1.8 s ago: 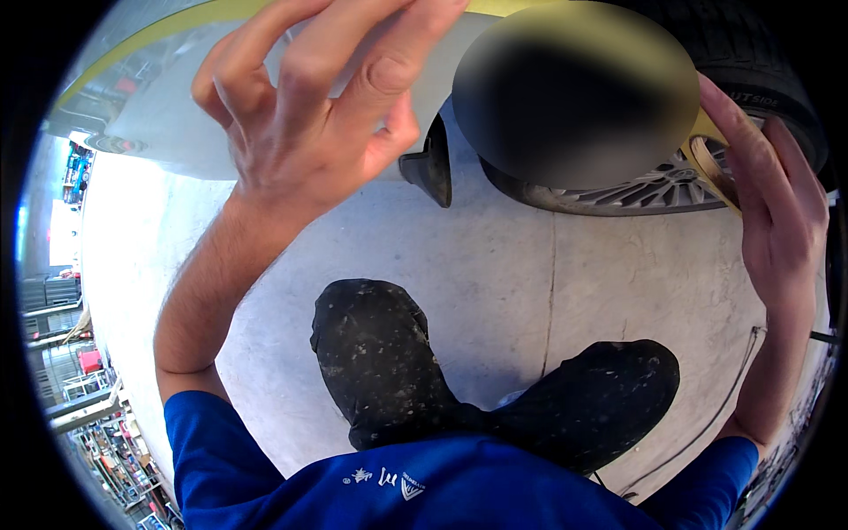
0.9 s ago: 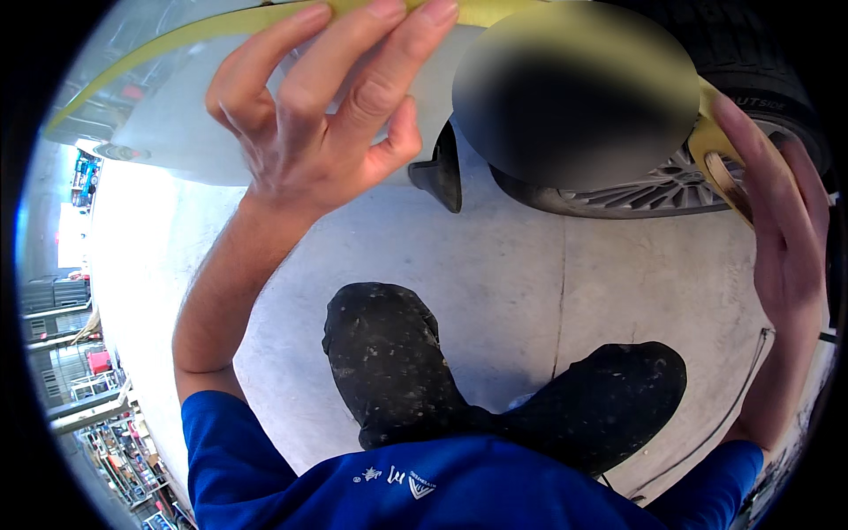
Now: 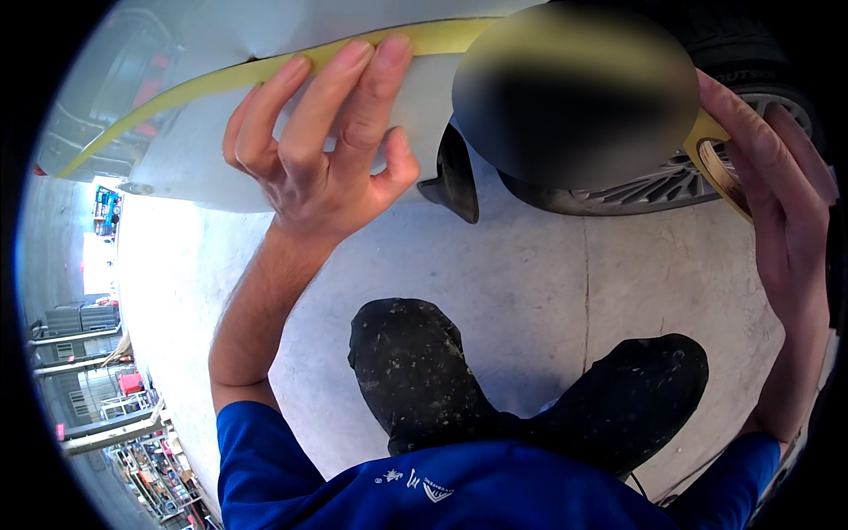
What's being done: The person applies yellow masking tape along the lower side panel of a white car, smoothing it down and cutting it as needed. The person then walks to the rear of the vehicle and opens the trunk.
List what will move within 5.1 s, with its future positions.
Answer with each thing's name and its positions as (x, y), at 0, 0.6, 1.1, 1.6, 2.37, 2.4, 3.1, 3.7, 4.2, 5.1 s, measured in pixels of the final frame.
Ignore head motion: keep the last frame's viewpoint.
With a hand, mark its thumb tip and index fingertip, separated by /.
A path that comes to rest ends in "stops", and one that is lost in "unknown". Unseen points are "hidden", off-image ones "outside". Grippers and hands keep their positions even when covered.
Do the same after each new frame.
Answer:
roll of yellow masking tape: (719, 162) (709, 165) (701, 157) (703, 163) (698, 150) (698, 150) (678, 180) (664, 187) (564, 275) (532, 327)
left hand: (376, 123)/(396, 57) (321, 140)/(313, 76) (377, 129)/(387, 56) (373, 125)/(413, 52) (425, 100)/(499, 51) (431, 98)/(508, 51) (528, 32)/(485, 1) (502, 33)/(469, 3) (475, 43)/outside (435, 54)/(392, 19)
right hand: (734, 164)/(702, 101) (737, 154)/(701, 91) (714, 138)/(674, 75) (709, 133)/(668, 74) (705, 121)/(658, 63) (706, 122)/(659, 63) (699, 140)/(665, 73) (675, 141)/(665, 141) (576, 272)/(570, 273) (533, 332)/(528, 329)

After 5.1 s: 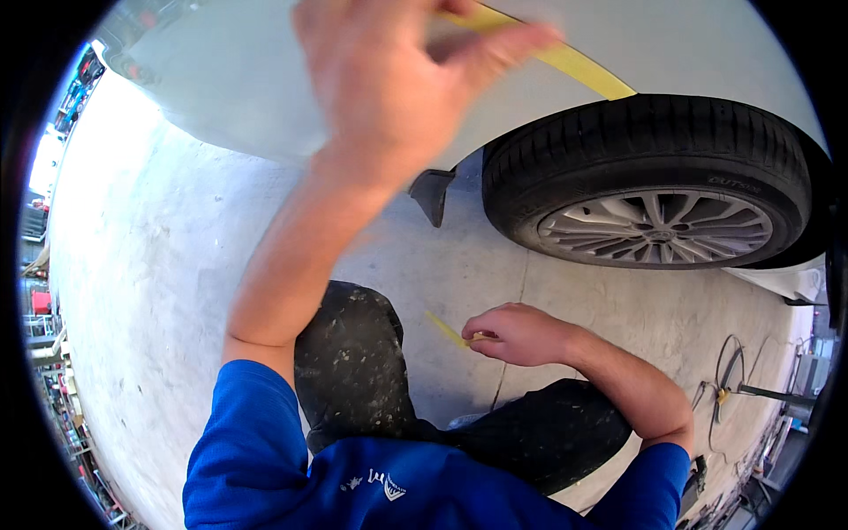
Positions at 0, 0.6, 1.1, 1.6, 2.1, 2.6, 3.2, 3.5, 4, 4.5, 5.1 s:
left hand: (532, 70)/(545, 31) (427, 32)/outside (400, 12)/outside (418, 19)/outside (379, 1)/outside (431, 26)/outside outside (276, 8)/outside unknown
right hand: (479, 344)/(472, 341) (480, 343)/(473, 337) (484, 344)/(478, 334) (487, 346)/(482, 336) (488, 347)/(482, 339) (488, 347)/(481, 336) (489, 346)/(482, 336) (492, 345)/(485, 339) (492, 344)/(486, 338) (495, 345)/(490, 337) (490, 333)/(487, 330)

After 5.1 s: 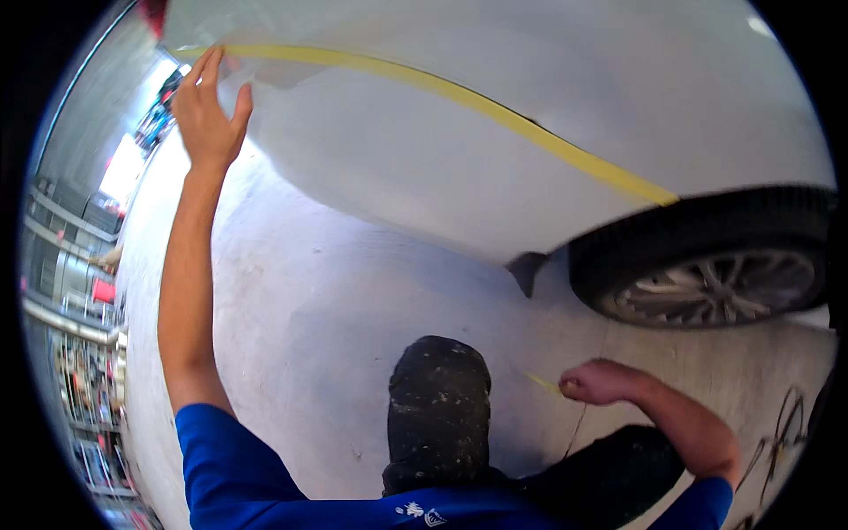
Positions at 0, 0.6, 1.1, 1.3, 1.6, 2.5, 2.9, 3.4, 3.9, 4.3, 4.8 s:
roll of yellow masking tape: (566, 390) (569, 393) (597, 355) (597, 347) (593, 321) (647, 299) (587, 296) (711, 343) (714, 338) (706, 327) (714, 326)
left hand: (247, 83)/(225, 47) (614, 214)/(655, 209) (523, 287)/(528, 224) (562, 310)/(561, 284) (522, 266)/(509, 258) (265, 54)/(263, 52) (190, 56)/(193, 54) (311, 94)/(307, 90) (297, 66)/(296, 59) (295, 67)/(292, 52) (303, 72)/(260, 54)
right hand: (568, 391)/(565, 389) (572, 400)/(567, 394) (609, 371)/(596, 349) (606, 363)/(594, 330) (609, 350)/(600, 273) (671, 358)/(667, 280) (599, 354)/(595, 274) (717, 373)/(720, 334) (716, 370)/(722, 327) (708, 358)/(715, 315) (716, 356)/(725, 312)

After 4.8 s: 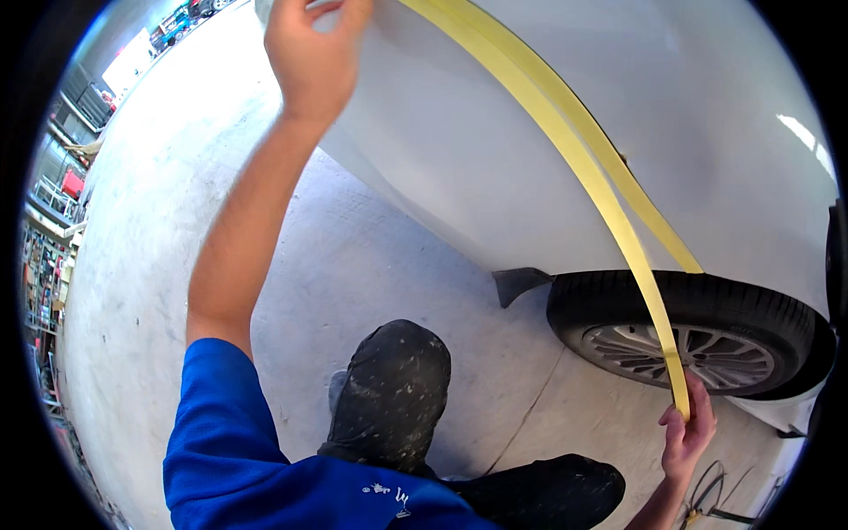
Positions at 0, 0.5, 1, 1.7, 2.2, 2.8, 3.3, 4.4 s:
roll of yellow masking tape: (677, 384) (664, 412) (680, 401) (707, 395) (724, 371) (723, 366) (675, 381) (602, 377)
left hand: (378, 7)/outside (498, 118)/(474, 47) (558, 198)/(557, 117) (571, 246)/(586, 154) (573, 244)/(604, 175) (613, 296)/(647, 283) (610, 230)/(619, 218) (526, 277)/(518, 267)
right hand: (673, 412)/(689, 374) (657, 440)/(673, 402) (671, 419)/(692, 385) (694, 410)/(699, 402) (732, 349)/(729, 352) (733, 350)/(728, 351) (670, 383)/(667, 377) (594, 402)/(609, 335)

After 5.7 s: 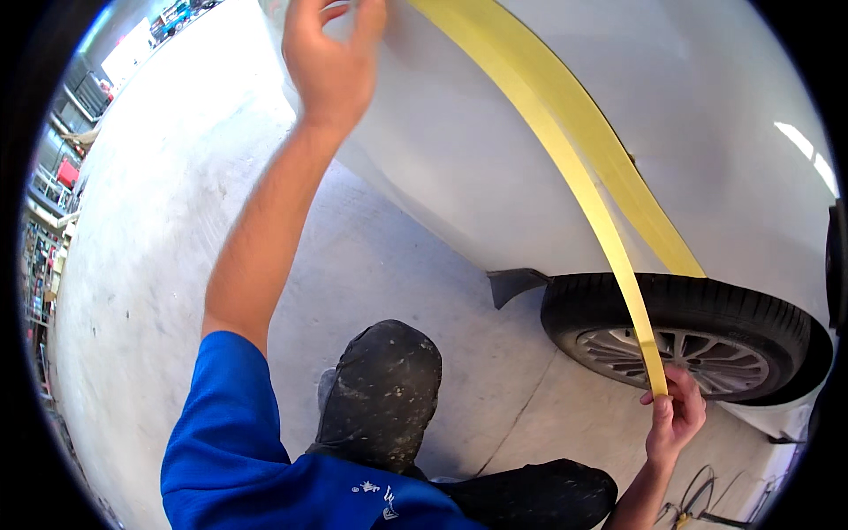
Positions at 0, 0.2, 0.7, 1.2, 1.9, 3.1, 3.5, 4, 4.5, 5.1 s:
roll of yellow masking tape: (655, 370) (645, 365) (672, 357) (681, 362) (701, 351) (695, 354) (643, 386) (585, 412) (563, 404) (553, 397)
left hand: (396, 6)/outside (454, 80)/(424, 3) (520, 168)/(478, 58) (545, 218)/(542, 117) (556, 247)/(582, 169) (648, 264)/(628, 248) (658, 269)/(636, 244) (661, 245)/(654, 247) (498, 66)/(445, 48) (611, 150)/(597, 133)
right hand: (658, 398)/(667, 367) (626, 401)/(651, 371) (653, 372)/(659, 363) (668, 367)/(672, 359) (692, 363)/(696, 346) (698, 330)/(695, 322) (697, 348)/(692, 339) (582, 392)/(573, 392) (561, 411)/(558, 409) (546, 417)/(547, 406)

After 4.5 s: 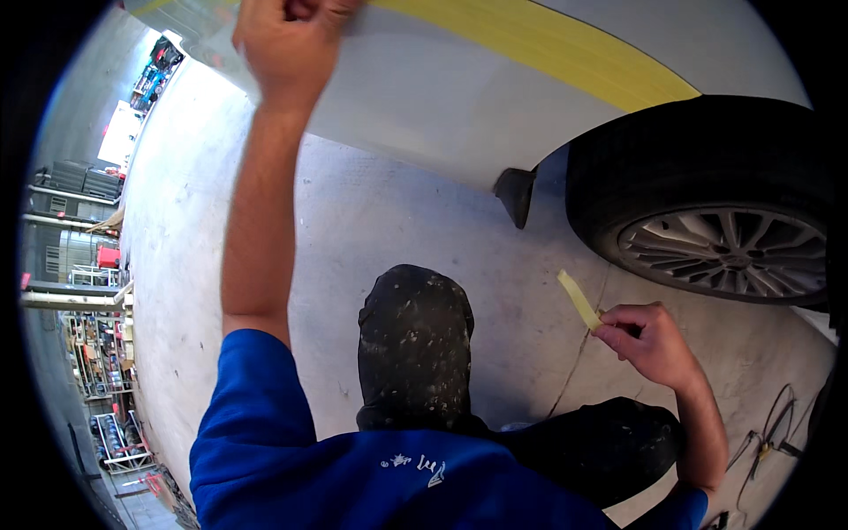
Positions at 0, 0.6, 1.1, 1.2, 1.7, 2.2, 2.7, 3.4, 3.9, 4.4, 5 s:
roll of yellow masking tape: (604, 325) (576, 317) (580, 315) (587, 316) (616, 288) (652, 258) (632, 209) (614, 211) (614, 201) (690, 240) (694, 233)
left hand: outside/(314, 3) outside (545, 251)/(547, 227) (547, 292)/(548, 282) (488, 195)/(477, 174) (317, 29)/(306, 20) (292, 4)/outside outside (282, 2)/outside (332, 34)/outside (489, 123)/(423, 22)
right hand: (602, 334)/(601, 331) (571, 343)/(572, 329) (574, 353)/(573, 336) (581, 354)/(579, 334) (619, 321)/(615, 245) (660, 315)/(669, 238) (638, 247)/(650, 186) (641, 231)/(647, 175) (640, 234)/(645, 173) (673, 264)/(674, 242) (685, 246)/(682, 238)

